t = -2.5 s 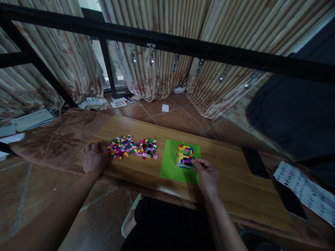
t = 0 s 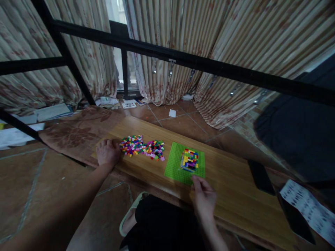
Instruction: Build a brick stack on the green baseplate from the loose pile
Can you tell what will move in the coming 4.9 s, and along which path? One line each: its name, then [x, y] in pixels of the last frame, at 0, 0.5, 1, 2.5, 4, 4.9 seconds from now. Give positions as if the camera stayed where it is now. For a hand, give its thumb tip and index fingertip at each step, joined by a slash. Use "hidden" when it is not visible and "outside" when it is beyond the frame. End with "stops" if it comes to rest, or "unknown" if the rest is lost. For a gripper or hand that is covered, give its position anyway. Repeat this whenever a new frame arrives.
small green brick: hidden hidden hidden hidden [201, 164] [192, 161]
right hand: [194, 176]/[192, 179] [159, 165]/[157, 163] [156, 159]/[153, 158] [160, 145]/[158, 143] [202, 165]/[201, 161] [195, 164]/[192, 164]

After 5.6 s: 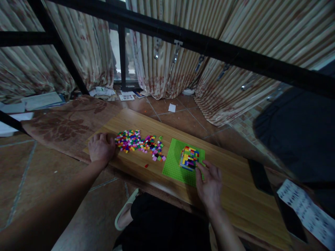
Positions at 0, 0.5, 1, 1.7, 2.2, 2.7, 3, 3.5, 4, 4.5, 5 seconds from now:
right hand: [199, 170]/[196, 164] [199, 169]/[195, 164] [159, 184]/[154, 178] [155, 163]/[160, 153] [134, 154]/[142, 143] [146, 141]/[151, 135] [148, 141]/[149, 135] [154, 151]/[154, 147] [155, 147]/[154, 147] [151, 152]/[148, 151] [151, 152]/[148, 150]

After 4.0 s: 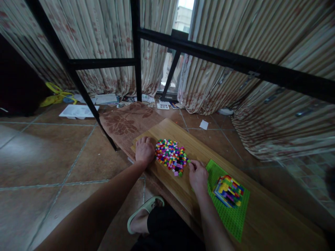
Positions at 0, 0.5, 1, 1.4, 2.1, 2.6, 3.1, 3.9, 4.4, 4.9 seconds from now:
small blue brick: hidden hidden hidden hidden hidden hidden hidden [231, 203] [244, 202] [236, 198]
right hand: [191, 163]/[189, 162] [187, 167]/[183, 164] [186, 167]/[183, 164] [179, 165]/[177, 163] [180, 163]/[178, 163] [180, 155]/[176, 154] [173, 151]/[171, 153] [233, 207]/[229, 205] [248, 204]/[243, 201] [238, 200]/[234, 198]

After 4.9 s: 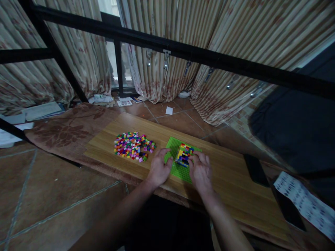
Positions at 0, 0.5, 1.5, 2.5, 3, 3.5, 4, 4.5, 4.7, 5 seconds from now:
left hand: [170, 158]/[171, 151] [184, 157]/[180, 148] [185, 159]/[181, 150] [187, 159]/[182, 151] [177, 158]/[172, 150] [150, 175]/[154, 170] [129, 169]/[134, 165] [102, 150]/[105, 143] [106, 144]/[107, 138] [107, 145]/[109, 139]
right hand: [189, 160]/[187, 160] [192, 161]/[190, 160] [191, 165]/[188, 160] [191, 156]/[193, 154] [208, 161]/[206, 162] [156, 169]/[153, 166] [146, 161]/[144, 157] [134, 156]/[132, 153] [133, 155]/[130, 154] [142, 150]/[138, 149]

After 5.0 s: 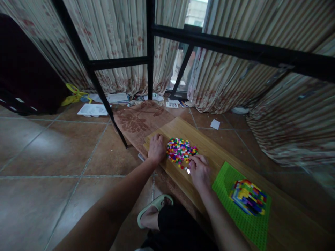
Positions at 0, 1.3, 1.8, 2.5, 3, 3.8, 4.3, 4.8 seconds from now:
small red brick: hidden hidden hidden hidden [194, 148] [266, 225] [263, 232] [262, 231]
left hand: [162, 141]/[164, 137] [162, 141]/[164, 136] [162, 141]/[164, 136] [162, 141]/[164, 136] [162, 141]/[164, 136] [195, 169]/[195, 162] [275, 241]/[262, 244] [275, 237]/[264, 240]
right hand: [193, 161]/[188, 158] [196, 155]/[192, 153] [208, 154]/[204, 152] [203, 156]/[201, 152] [195, 149]/[193, 148] [270, 232]/[257, 220] [267, 241]/[255, 224] [262, 236]/[257, 225]

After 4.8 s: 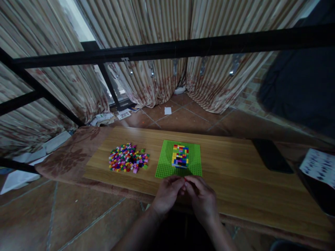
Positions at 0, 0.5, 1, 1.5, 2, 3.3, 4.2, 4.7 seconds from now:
small red brick: [185, 181] [187, 166] [188, 165] [187, 164] [187, 165] hidden hidden hidden
left hand: [187, 179]/[187, 186] [182, 174]/[184, 168] [187, 177]/[188, 165] [187, 177]/[187, 165] [187, 178]/[188, 165] [181, 179]/[182, 165] [137, 177]/[142, 174] [133, 176]/[138, 172]
right hand: [187, 183]/[184, 178] [191, 168]/[188, 166] [190, 168]/[188, 166] [190, 168]/[187, 164] [189, 166]/[188, 165] [192, 166]/[194, 169] [147, 163]/[145, 161] [143, 164]/[139, 163]

